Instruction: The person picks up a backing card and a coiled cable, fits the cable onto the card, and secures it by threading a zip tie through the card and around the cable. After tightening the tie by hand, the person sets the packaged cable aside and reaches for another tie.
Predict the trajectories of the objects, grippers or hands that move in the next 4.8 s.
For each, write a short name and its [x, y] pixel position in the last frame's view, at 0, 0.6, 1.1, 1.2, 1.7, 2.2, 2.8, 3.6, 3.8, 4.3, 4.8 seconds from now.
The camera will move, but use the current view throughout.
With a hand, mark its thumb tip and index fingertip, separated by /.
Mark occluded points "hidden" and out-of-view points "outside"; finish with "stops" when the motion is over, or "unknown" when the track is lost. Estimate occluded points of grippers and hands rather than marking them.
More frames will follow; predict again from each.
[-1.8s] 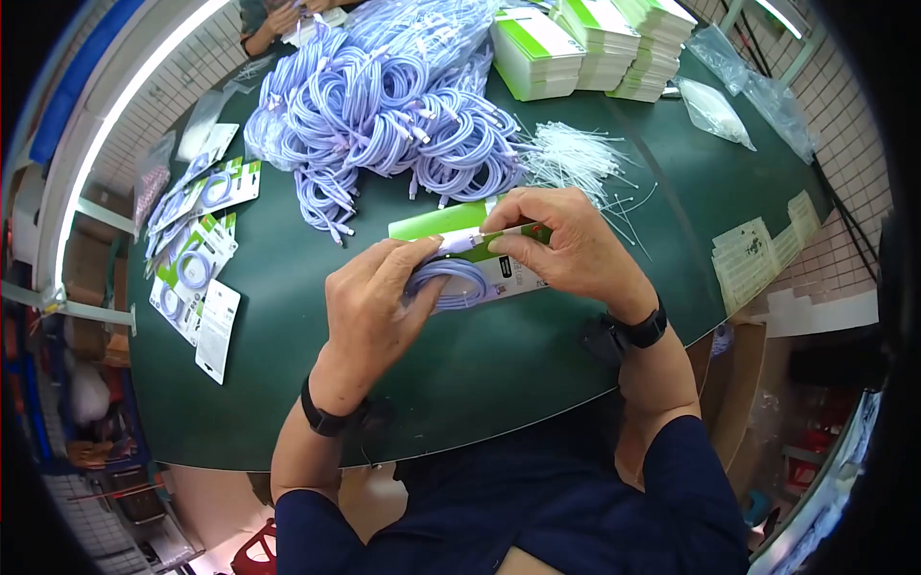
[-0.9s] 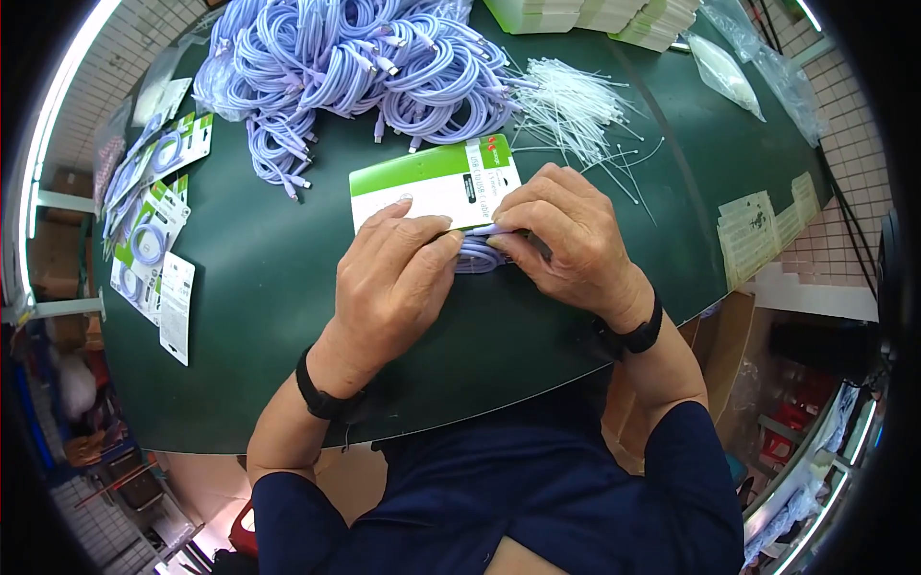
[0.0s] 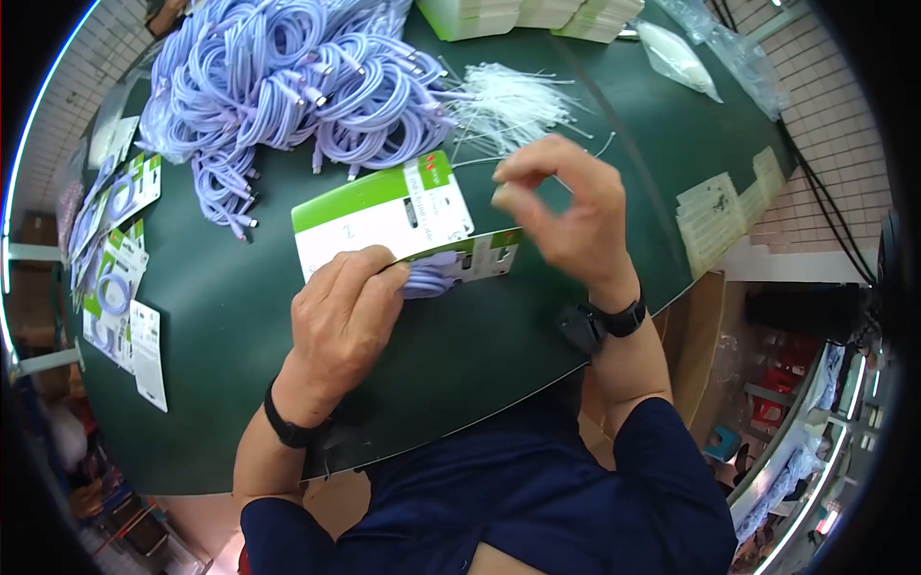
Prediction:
green and white backing card: [439, 262] [444, 268] [455, 277] [459, 280] [476, 298] [476, 305] [461, 291] [475, 311] stops
coiled lavender cable: [422, 277] [427, 285] [436, 294] [440, 297] [457, 312] [461, 316] [440, 307] [466, 323] stops
white zip tie: hidden [560, 170] [544, 185] [550, 168] [544, 195] [510, 205] [519, 157] [477, 218] [466, 226] [453, 244] [451, 249]
left hand: [391, 282]/[398, 269] [394, 287]/[400, 280] [402, 296]/[409, 288] [405, 300]/[415, 291] [425, 312]/[435, 305] [427, 316]/[436, 311] [406, 302]/[412, 292] [436, 329]/[441, 319] stops
right hand: [493, 216]/[499, 191] [560, 185]/[571, 183] [542, 186]/[546, 181] [556, 177]/[561, 170] [533, 161]/[530, 155] [496, 189]/[479, 179] [514, 146]/[514, 141] [473, 183]/[466, 185] [457, 207]/[458, 209] [448, 225]/[449, 226] [444, 231]/[445, 232]

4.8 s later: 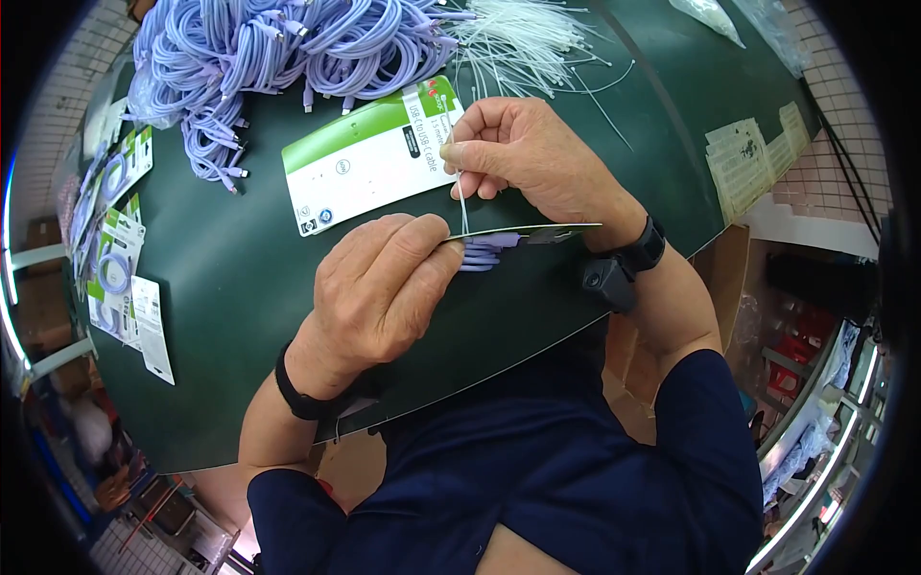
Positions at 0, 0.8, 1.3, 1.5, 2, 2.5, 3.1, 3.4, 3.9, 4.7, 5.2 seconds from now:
green and white backing card: [492, 237] [494, 237] [496, 238] [494, 238] [493, 240] [491, 241] [456, 252] [446, 254] [445, 248] [445, 250] [432, 253]
coiled lavender cable: [479, 254] [479, 254] [481, 257] [482, 258] [486, 258] [473, 257] [437, 254] [427, 252] [427, 245] [430, 248] [417, 250]
white zip tie: [458, 175] [457, 182] [469, 224] [474, 257] [475, 252] [458, 216] [412, 174] [388, 167] [392, 171] [391, 166] [438, 227]
left hand: [443, 262]/[446, 246] [439, 259]/[449, 251] [441, 263]/[448, 252] [442, 261]/[453, 252] [446, 258]/[452, 255] [431, 250]/[437, 242] [402, 241]/[407, 223] [397, 232]/[398, 213] [398, 226]/[400, 205] [401, 233]/[405, 217] [397, 219]/[404, 196]
right hand: [447, 154]/[449, 157] [447, 164]/[452, 165] [464, 179]/[474, 196] [456, 200]/[466, 210] [454, 199]/[463, 206] [456, 208]/[457, 205] [436, 170]/[421, 141] [398, 184]/[396, 166] [385, 174]/[394, 159] [377, 158]/[380, 143] [423, 224]/[399, 209]

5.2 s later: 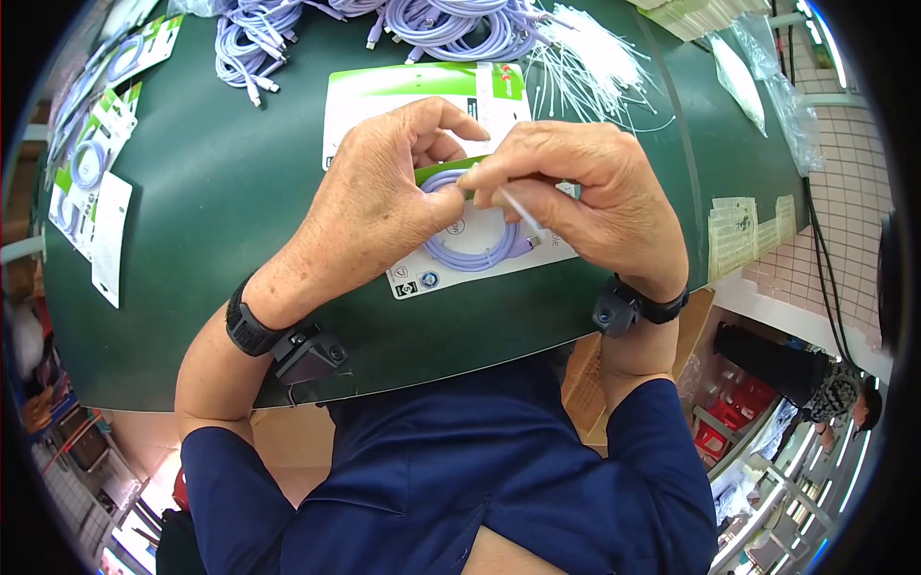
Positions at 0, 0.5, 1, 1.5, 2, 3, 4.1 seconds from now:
green and white backing card: [482, 227] [478, 214] [463, 197] [462, 197] [464, 198] [468, 200] [527, 231]
coiled lavender cable: [468, 220] [465, 208] [447, 197] [448, 197] [450, 199] [449, 202] [485, 244]
white zip tie: [511, 201] [491, 182] [486, 167] [478, 169] [475, 166] [462, 168] [486, 209]
left hand: [459, 182]/[471, 161] [446, 176]/[469, 156] [425, 163]/[448, 144] [420, 167]/[449, 145] [430, 169]/[451, 147] [437, 168]/[460, 145] [446, 214]/[513, 180]
right hand: [496, 194]/[476, 171] [499, 207]/[483, 179] [477, 181]/[514, 183] [471, 185]/[516, 192] [467, 181]/[495, 179] [482, 177]/[474, 146] [505, 171]/[519, 155]

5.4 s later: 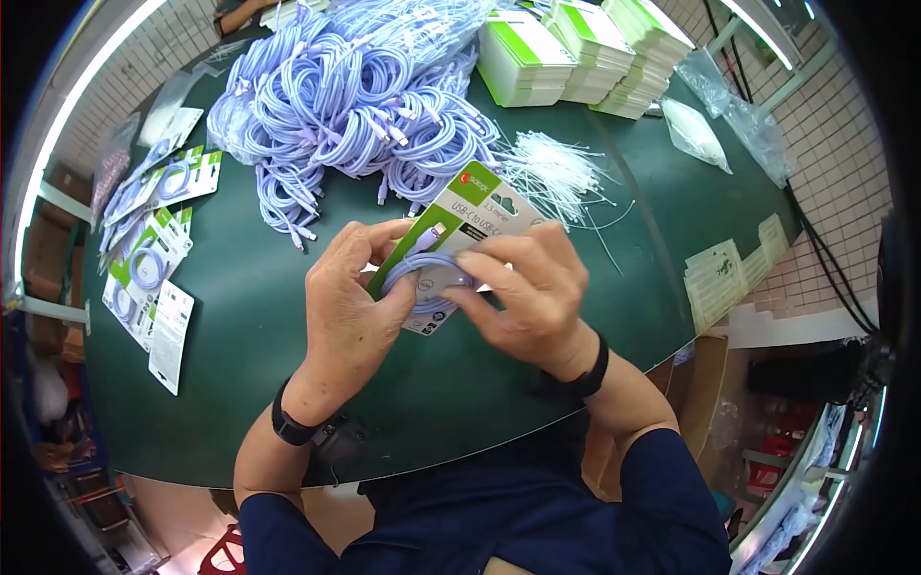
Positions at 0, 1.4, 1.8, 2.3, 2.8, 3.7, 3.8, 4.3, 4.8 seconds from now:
green and white backing card: [450, 247] [461, 295] [458, 306] [468, 320] [471, 317] [447, 294] [453, 298] [452, 302] [447, 295]
coiled lavender cable: [429, 282] [439, 307] [452, 311] [457, 322] [459, 317] [450, 295] stops
left hand: [410, 273]/[413, 226] [424, 290]/[428, 250] [439, 295]/[428, 258] [455, 306]/[444, 266] [453, 303]/[455, 242] [449, 287]/[435, 240] [455, 286]/[444, 253] [452, 281]/[438, 244] [447, 282]/[439, 240]
right hand: [472, 275]/[473, 257] [494, 251]/[503, 204] [471, 319]/[452, 260] [479, 357]/[447, 285] [462, 312]/[455, 283] [471, 270]/[450, 249] [469, 263]/[446, 246] [462, 264]/[448, 243] [459, 283]/[477, 205]

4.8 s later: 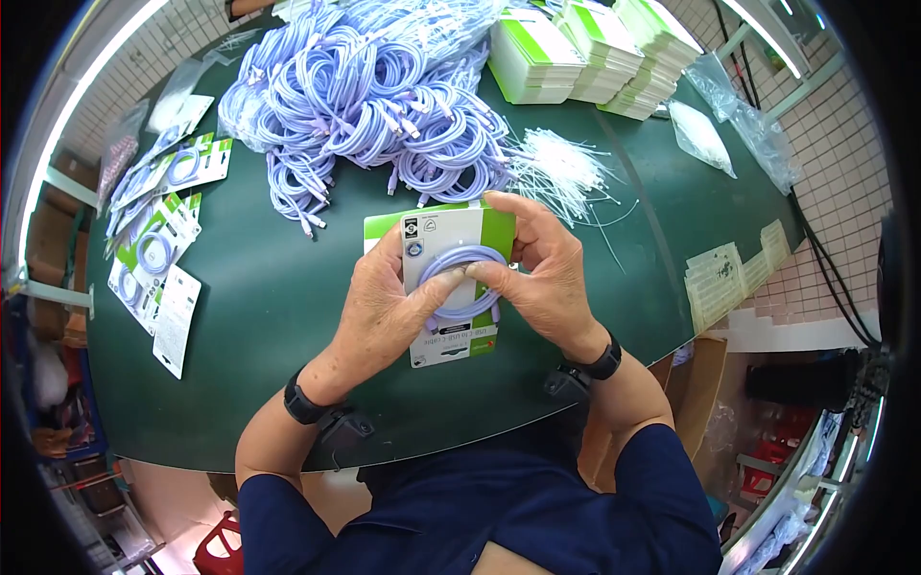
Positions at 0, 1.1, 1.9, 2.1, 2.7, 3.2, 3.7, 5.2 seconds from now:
green and white backing card: [455, 283] [402, 216] [406, 221] [392, 231] [401, 217] [458, 262] [452, 250] [434, 237]
coiled lavender cable: [462, 282] [402, 228] [411, 231] [394, 234] [388, 225] hidden hidden hidden
white zip tie: hidden [598, 228] [600, 229] [600, 225] [599, 208] [597, 187] [558, 218] [543, 301]
left hand: [455, 271]/[448, 230] [364, 227]/[360, 198] [379, 232]/[374, 206] [355, 231]/[343, 205] [365, 244]/[338, 238] [455, 283]/[439, 263] [461, 291]/[447, 273] [444, 281]/[442, 263]
right hand: [467, 272]/[486, 197] [603, 235]/[616, 232] [600, 231]/[607, 228] [597, 224]/[600, 222] [592, 202]/[592, 201] [591, 192]/[593, 183] [559, 247]/[568, 238] [528, 317]/[547, 303]

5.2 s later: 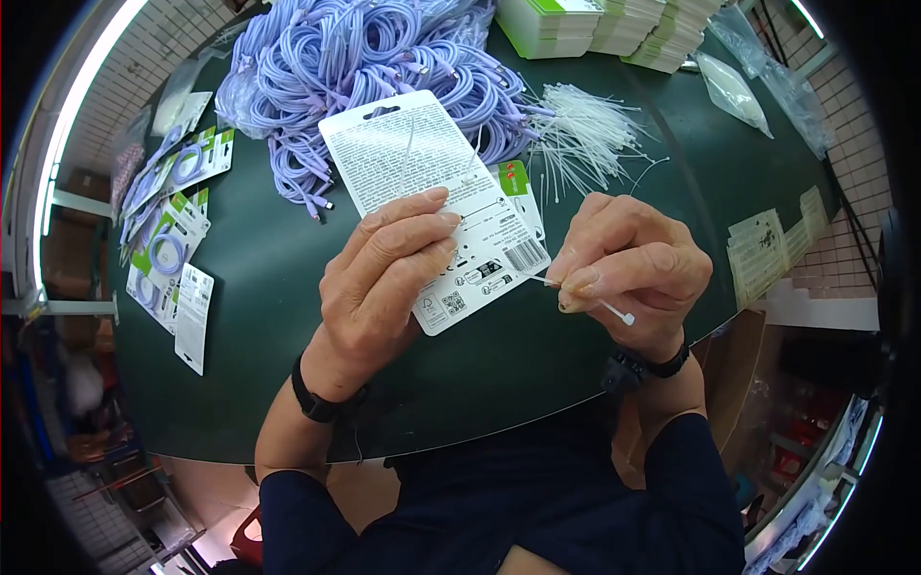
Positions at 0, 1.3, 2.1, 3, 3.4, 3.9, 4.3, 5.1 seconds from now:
green and white backing card: [436, 213] [422, 357] [457, 267] [447, 249] [449, 248] [459, 257] [474, 273] [474, 275]
coiled lavender cable: hidden hidden [460, 270] [456, 255] [463, 254] [471, 260] [483, 273] [480, 279]
white zip tie: [568, 289] [569, 357] [460, 261] [466, 295] [478, 299] [498, 289] [503, 227] [486, 248]
left hand: [453, 263]/[446, 244] [514, 396]/[520, 384] [405, 220]/[430, 182] [429, 247]/[430, 203] [431, 240]/[430, 200] [437, 246]/[443, 210] [461, 255]/[466, 216] [463, 260]/[461, 218]
right hand: [551, 308]/[573, 292] [549, 377]/[565, 355] [489, 258]/[463, 267] [465, 306]/[478, 307] [464, 327]/[484, 314] [476, 298]/[499, 288] [496, 237]/[503, 221] [497, 284]/[486, 279]

